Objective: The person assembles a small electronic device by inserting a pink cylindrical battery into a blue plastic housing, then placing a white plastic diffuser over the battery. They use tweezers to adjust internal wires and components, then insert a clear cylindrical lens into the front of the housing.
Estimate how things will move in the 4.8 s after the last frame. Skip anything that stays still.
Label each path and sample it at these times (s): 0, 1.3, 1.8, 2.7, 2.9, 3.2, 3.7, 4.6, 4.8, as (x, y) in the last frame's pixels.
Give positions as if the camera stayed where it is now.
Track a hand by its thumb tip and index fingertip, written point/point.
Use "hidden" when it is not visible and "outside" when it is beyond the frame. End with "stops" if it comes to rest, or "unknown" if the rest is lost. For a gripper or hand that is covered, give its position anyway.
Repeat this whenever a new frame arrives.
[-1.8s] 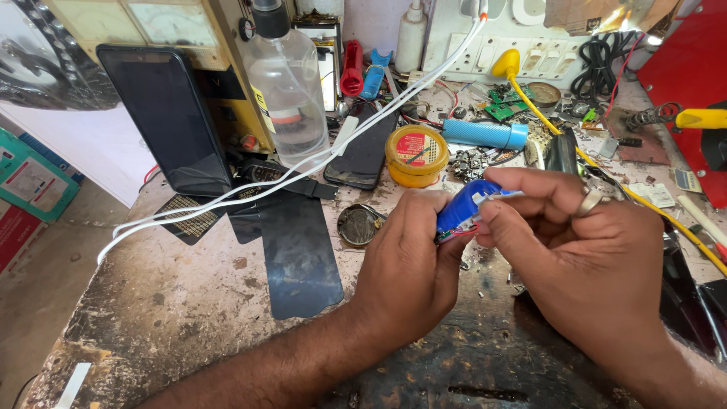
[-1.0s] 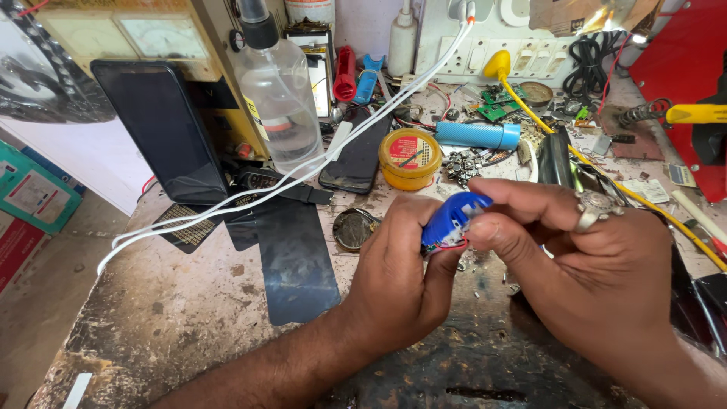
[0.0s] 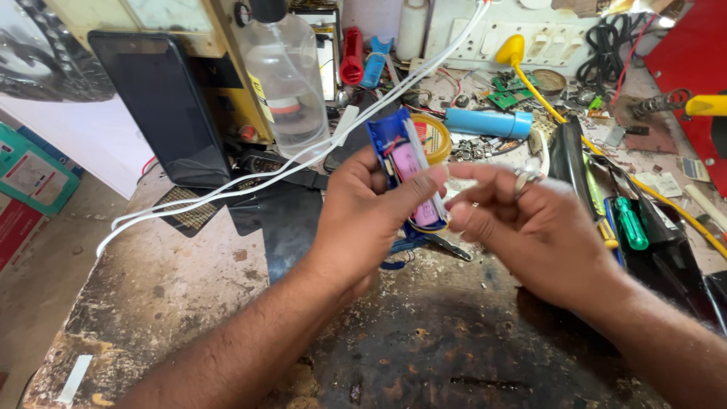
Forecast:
blue plastic housing with pink battery: (409, 173) (387, 165) (402, 169) (406, 172) (416, 177) (429, 179) (459, 204) (408, 179) (405, 179)
white plastic diffuser strip: (424, 168) (404, 156) (421, 162) (421, 160) (433, 165) (447, 170) (477, 199) (426, 169) (424, 169)
left hand: (436, 175)/(430, 154) (417, 157)/(410, 143) (440, 174)/(423, 147) (447, 184)/(426, 155) (453, 192)/(428, 157) (466, 203)/(436, 171) (489, 241)/(464, 200) (447, 180)/(424, 152) (445, 179)/(421, 151)
right hand: (461, 216)/(446, 173) (440, 219)/(441, 210) (456, 216)/(457, 196) (451, 227)/(457, 215) (450, 226)/(471, 226) (482, 206)/(475, 181) (493, 200)/(502, 196) (472, 217)/(458, 205) (472, 216)/(457, 204)

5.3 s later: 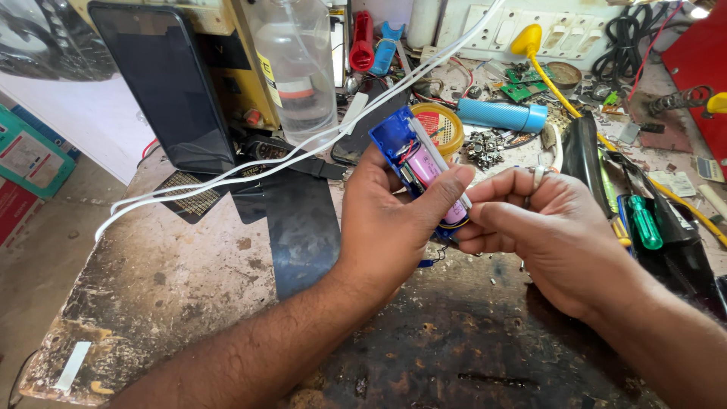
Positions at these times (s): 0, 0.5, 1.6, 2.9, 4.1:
blue plastic housing with pink battery: (420, 169) (413, 170) (389, 146) (399, 153) (397, 152)
white plastic diffuser strip: (438, 159) (428, 159) (403, 129) (414, 137) (413, 139)
black metal tweezers: (455, 240) (455, 240) (490, 215) (590, 231) (584, 240)
left hand: (464, 175)/(438, 141) (455, 172)/(430, 143) (423, 128)/(408, 112) (430, 137)/(425, 125) (434, 141)/(416, 121)
right hand: (480, 206)/(474, 200) (484, 211)/(475, 207) (496, 217)/(502, 200) (510, 213)/(525, 187) (499, 216)/(512, 196)

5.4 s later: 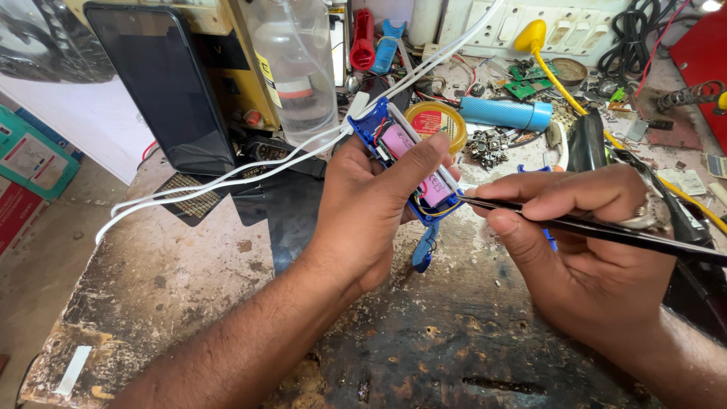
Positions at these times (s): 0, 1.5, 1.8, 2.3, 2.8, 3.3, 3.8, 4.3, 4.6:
blue plastic housing with pink battery: (406, 160) (464, 190) (472, 195) (471, 197) (470, 196) stops
white plastic diffuser strip: (421, 145) (484, 180) (491, 184) (491, 186) (491, 182) stops
black metal tweezers: (596, 229) (608, 199) (609, 190) (615, 182) (623, 178) (624, 173) (615, 175) (615, 178) (613, 191)
left hand: (434, 142)/(431, 137) (507, 214)/(466, 167) (509, 224)/(466, 184) (503, 228)/(466, 187) (502, 228)/(468, 180) (491, 221)/(453, 194) (487, 219)/(453, 187) stops
right hand: (502, 223)/(545, 203) (542, 192)/(586, 166) (549, 183)/(589, 163) (548, 182)/(580, 160) (553, 179)/(585, 154) (559, 174)/(591, 154) (550, 172)/(570, 158) (552, 181)/(581, 159) (541, 192)/(576, 170)

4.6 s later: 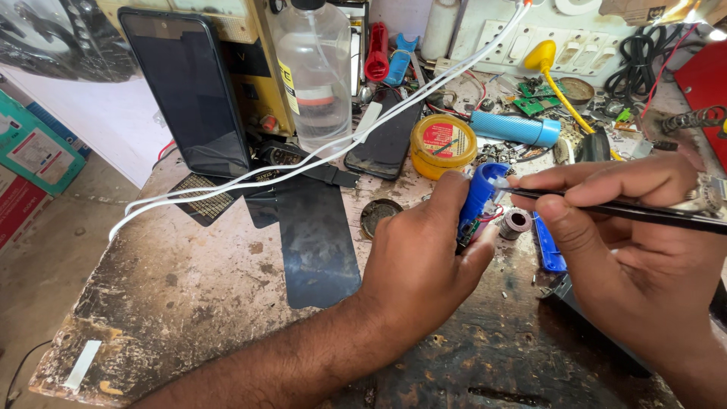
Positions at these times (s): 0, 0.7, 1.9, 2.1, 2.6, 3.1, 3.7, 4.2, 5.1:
blue plastic housing with pink battery: (479, 204) (475, 205) (475, 206) (474, 206) (430, 178) (426, 176) stops
white plastic diffuser strip: (500, 193) (495, 193) (495, 192) (494, 192) (447, 169) (443, 167) stops
black metal tweezers: (622, 210) (620, 213) (619, 227) (622, 219) (611, 219) (603, 224) (608, 205) (598, 213) (589, 254)
left hand: (493, 232)/(462, 202) (496, 236)/(461, 201) (497, 236)/(459, 205) (494, 235)/(461, 202) (463, 172)/(456, 152) (461, 166)/(454, 147) (459, 166)/(447, 146) (458, 167)/(440, 142) (458, 169)/(437, 138)
right hand: (551, 208)/(587, 188) (547, 211)/(580, 191) (535, 208)/(576, 192) (541, 207)/(583, 188) (538, 227)/(561, 203) (523, 231)/(544, 212) (512, 217)/(530, 203) (509, 224)/(529, 205) (493, 232)/(515, 219)

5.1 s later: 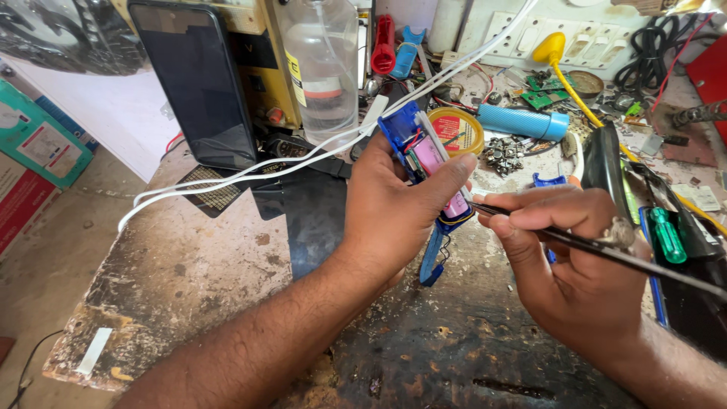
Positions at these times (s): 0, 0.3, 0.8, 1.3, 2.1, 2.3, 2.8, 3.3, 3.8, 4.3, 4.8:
blue plastic housing with pink battery: (427, 167) (423, 164) (431, 168) (434, 169) (438, 175) (440, 176) (432, 168) (430, 169) (428, 167) (422, 165) (430, 168)
white plastic diffuser strip: (444, 157) (441, 155) (448, 159) (452, 160) (457, 167) (458, 168) (450, 158) (448, 160) (445, 158) (438, 155) (447, 159)
black metal tweezers: (596, 248) (592, 240) (607, 213) (610, 210) (609, 232) (611, 231) (606, 200) (606, 206) (611, 196) (599, 216) (609, 201)
left hand: (464, 162)/(443, 131) (461, 158)/(445, 135) (468, 161)/(457, 138) (473, 163)/(463, 141) (476, 173)/(469, 149) (477, 171)/(469, 147) (469, 161)/(459, 140) (468, 162)/(453, 139) (463, 161)/(450, 136) (455, 156)/(445, 139) (466, 164)/(455, 139)
right hand: (498, 225)/(521, 212) (495, 226)/(518, 212) (534, 225)/(550, 206) (541, 229)/(552, 209) (532, 244)/(532, 239) (524, 243)/(530, 233) (536, 218)/(552, 195) (523, 215)/(531, 199) (515, 210)/(526, 194) (506, 217)/(528, 200) (528, 217)/(549, 195)

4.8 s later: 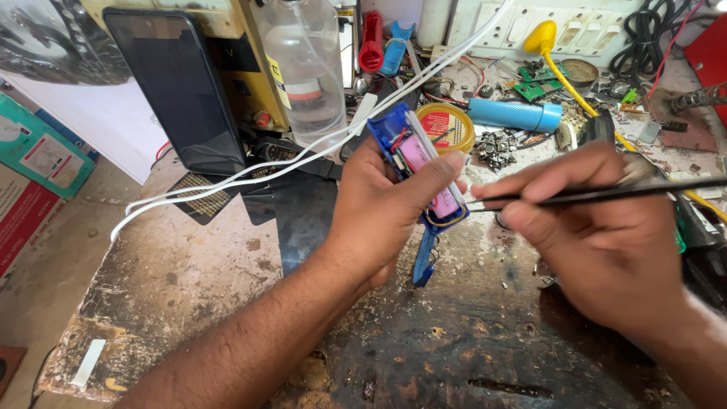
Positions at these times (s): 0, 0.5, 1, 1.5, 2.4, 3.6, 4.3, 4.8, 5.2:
blue plastic housing with pink battery: (418, 167) (463, 204) (484, 214) (485, 212) (455, 209) (428, 180) (400, 154) (443, 172) (469, 195)
white plastic diffuser strip: (435, 157) (481, 191) (503, 193) (503, 193) (474, 204) (447, 176) (418, 150) (462, 172) hidden
black metal tweezers: (600, 194) (639, 123) (578, 179) (587, 169) (581, 145) (559, 133) (455, 258) stops
clear cylindrical lens: hidden hidden (431, 194) (431, 194) (431, 194) (431, 194) (431, 194) (506, 146) (500, 178)
left hand: (454, 161)/(443, 136) (508, 224)/(488, 186) (501, 243)/(474, 199) (496, 239)/(468, 204) (488, 212)/(475, 185) (444, 164)/(447, 165) (422, 151)/(421, 128) (461, 199)/(451, 153) (487, 232)/(478, 180)
right hand: (519, 213)/(538, 191) (560, 175)/(549, 164) (512, 203)/(514, 185) (517, 205)/(517, 187) (526, 183)/(518, 159) (555, 165)/(552, 152) (449, 220)/(457, 180) (515, 171)/(513, 136) (517, 197)/(515, 155)

